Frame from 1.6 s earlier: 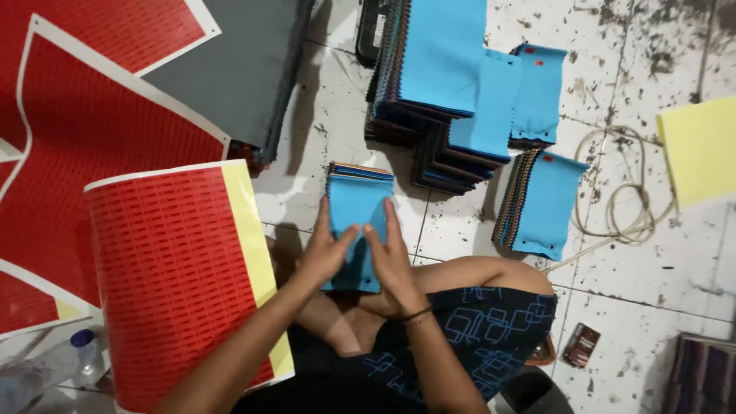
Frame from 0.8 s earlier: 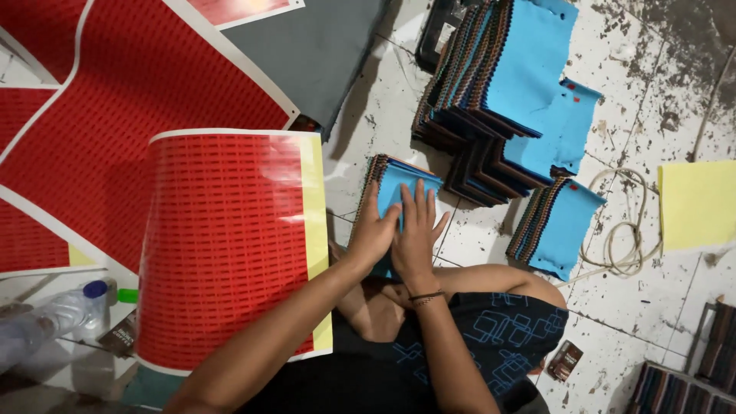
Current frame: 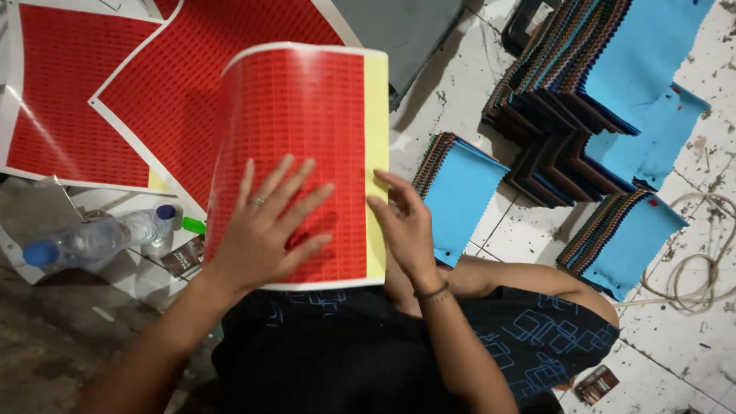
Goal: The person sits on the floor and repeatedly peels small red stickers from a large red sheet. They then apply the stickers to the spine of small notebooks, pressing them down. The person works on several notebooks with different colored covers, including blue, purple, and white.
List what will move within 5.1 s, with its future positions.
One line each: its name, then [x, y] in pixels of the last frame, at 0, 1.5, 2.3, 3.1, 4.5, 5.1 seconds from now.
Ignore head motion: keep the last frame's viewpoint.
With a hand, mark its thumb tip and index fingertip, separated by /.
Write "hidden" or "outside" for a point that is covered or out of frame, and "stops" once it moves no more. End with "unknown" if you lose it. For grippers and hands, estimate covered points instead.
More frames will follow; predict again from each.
red sticker sheet with yellow strip: [301, 167] [284, 140] [283, 144] [274, 133] [272, 138] [269, 139]
left hand: [334, 239]/[334, 186] [334, 253]/[341, 225] [337, 250]/[338, 210] [331, 230]/[333, 210] [327, 225]/[326, 202] [325, 219]/[324, 191]
right hand: [369, 199]/[378, 170] [342, 253]/[346, 235] [358, 252]/[358, 249] [338, 230]/[338, 208] [326, 231]/[324, 214] [337, 221]/[329, 204]

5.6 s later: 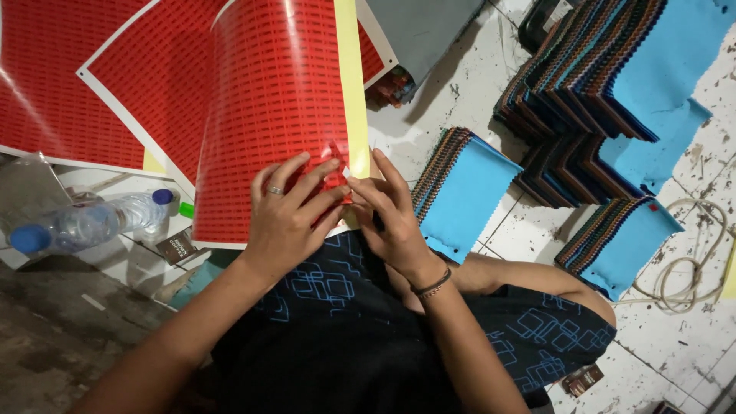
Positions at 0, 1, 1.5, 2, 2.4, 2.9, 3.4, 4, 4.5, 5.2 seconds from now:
blue fabric swatch book: [465, 192] [485, 196] [482, 189] stops
red sticker sheet with yellow strip: [282, 124] [270, 101] stops
small red stickers: [347, 176] [487, 176] [490, 166] [490, 170] [488, 181] [505, 187] [490, 178] [483, 157] [486, 153] [489, 148]
left hand: [341, 205]/[344, 191] [486, 149]/[493, 130] [485, 132]/[485, 129] [485, 140]/[484, 129] [482, 142]/[496, 124] [476, 157]/[483, 155] [477, 162]/[478, 150] [476, 165]/[484, 141] [484, 148]/[483, 124] [478, 170]/[473, 167]
right hand: [352, 206]/[347, 181] [495, 154]/[494, 158] [498, 145]/[495, 149] [496, 139]/[494, 144] [489, 146]/[488, 148] [518, 154]/[520, 147] [496, 147]/[503, 133] [488, 145]/[501, 131] [492, 150]/[512, 136] [497, 149]/[518, 126]

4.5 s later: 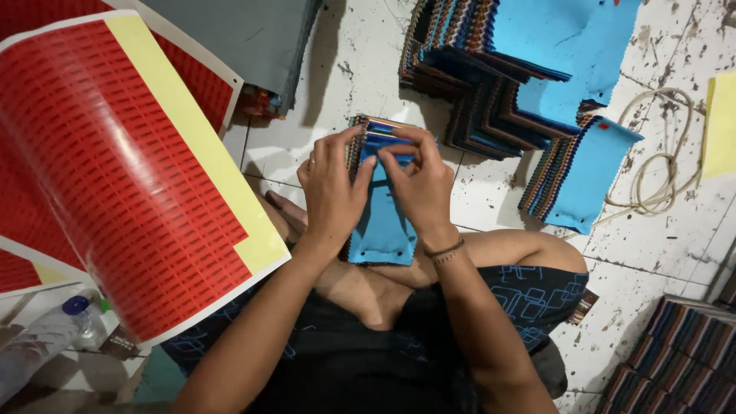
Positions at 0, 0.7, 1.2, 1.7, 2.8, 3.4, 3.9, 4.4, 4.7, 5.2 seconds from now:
left hand: [371, 157]/[359, 131] [376, 181]/[368, 182] [359, 156]/[364, 146] [364, 162]/[371, 146] [378, 180]/[368, 182] [371, 171]/[371, 148] [376, 170]/[373, 148] [374, 160]/[374, 155] [388, 176]/[376, 160] [366, 271]/[376, 259]
right hand: [383, 155]/[396, 134] [391, 148]/[404, 114] [386, 143]/[399, 112] [382, 145]/[386, 113] [392, 148]/[397, 119] [387, 139]/[385, 114] [385, 140]/[379, 118] [415, 160]/[403, 139] [434, 171]/[416, 145] [426, 182]/[410, 168]

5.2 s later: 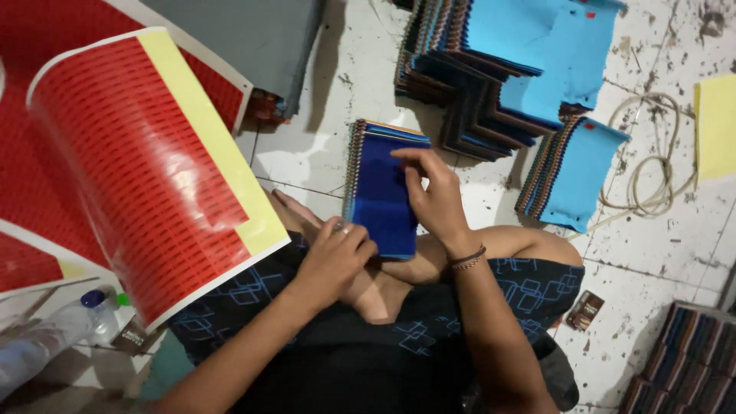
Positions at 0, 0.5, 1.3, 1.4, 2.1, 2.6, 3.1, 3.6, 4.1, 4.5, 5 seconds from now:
red sticker sheet with yellow strip: [155, 170] [155, 170] [165, 195] [166, 195] [158, 195] [156, 196] [155, 195] [147, 196] [152, 196] [148, 197] [146, 201]
left hand: [361, 261]/[370, 248] [258, 276]/[243, 258] [226, 285]/[206, 246] [224, 283]/[207, 246] [223, 277]/[208, 245] [224, 276]/[209, 245] [219, 271]/[202, 236] [227, 279]/[197, 233] [228, 272]/[214, 239] stops
right hand: [412, 169]/[396, 154] [273, 215]/[264, 187] [240, 280]/[229, 250] [236, 277]/[225, 253] [233, 275]/[223, 260] [230, 276]/[224, 268] [225, 271]/[211, 255] [218, 276]/[218, 223] [235, 270]/[219, 242] [220, 278]/[201, 269] [218, 281]/[195, 272]

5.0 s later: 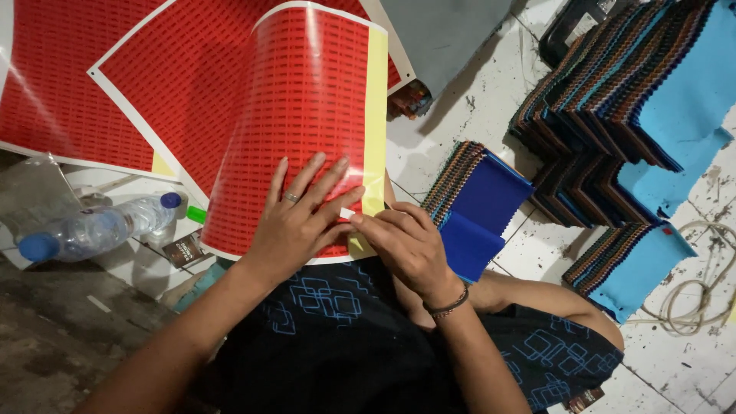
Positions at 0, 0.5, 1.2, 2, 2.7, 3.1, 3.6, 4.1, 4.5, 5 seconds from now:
small red stickers: [347, 214] hidden hidden [346, 206] [380, 190] [390, 178] [392, 182] [475, 192] [500, 196] [500, 183]
left hand: [358, 222]/[367, 190] [362, 230]/[367, 185] [362, 232]/[362, 184] [359, 218]/[361, 181] [354, 206]/[354, 200] [355, 209]/[350, 187] [366, 244]/[365, 243] [436, 243]/[442, 227] [500, 166]/[508, 156] [497, 153]/[499, 150]
right hand: [365, 231]/[356, 214] [370, 231]/[387, 205] [368, 224]/[393, 188] [362, 243]/[348, 218] [376, 217]/[388, 190] [389, 209]/[405, 172] [391, 220]/[411, 173] [461, 222]/[492, 180] [512, 182]/[509, 181] [509, 168]/[505, 169]

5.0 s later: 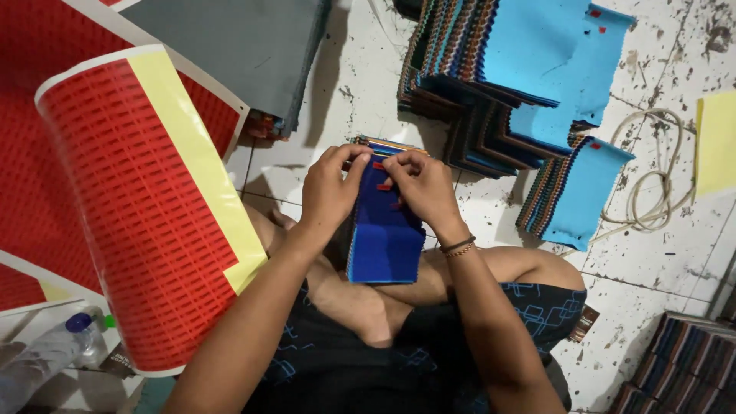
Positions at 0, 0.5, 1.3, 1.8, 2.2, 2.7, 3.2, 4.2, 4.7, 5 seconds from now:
small red stickers: [384, 184] [381, 192] [396, 190] [383, 176] [385, 181] [388, 189] [390, 196] hidden hidden [401, 182]
left hand: [366, 156]/[369, 151] [371, 165]/[368, 149] [382, 194]/[370, 196] [369, 185]/[366, 168] [370, 185]/[369, 165] [372, 181]/[373, 175] [373, 195]/[370, 196] [362, 184]/[368, 164] [372, 183]/[369, 172] [363, 192]/[368, 189]
right hand: [386, 166]/[385, 166] [382, 168]/[389, 168] [397, 171]/[406, 152] [389, 164]/[393, 149] [381, 163]/[387, 146] [389, 182]/[402, 160] [392, 174]/[404, 140] [386, 157]/[384, 138] [390, 179]/[399, 156] [406, 170]/[424, 146]

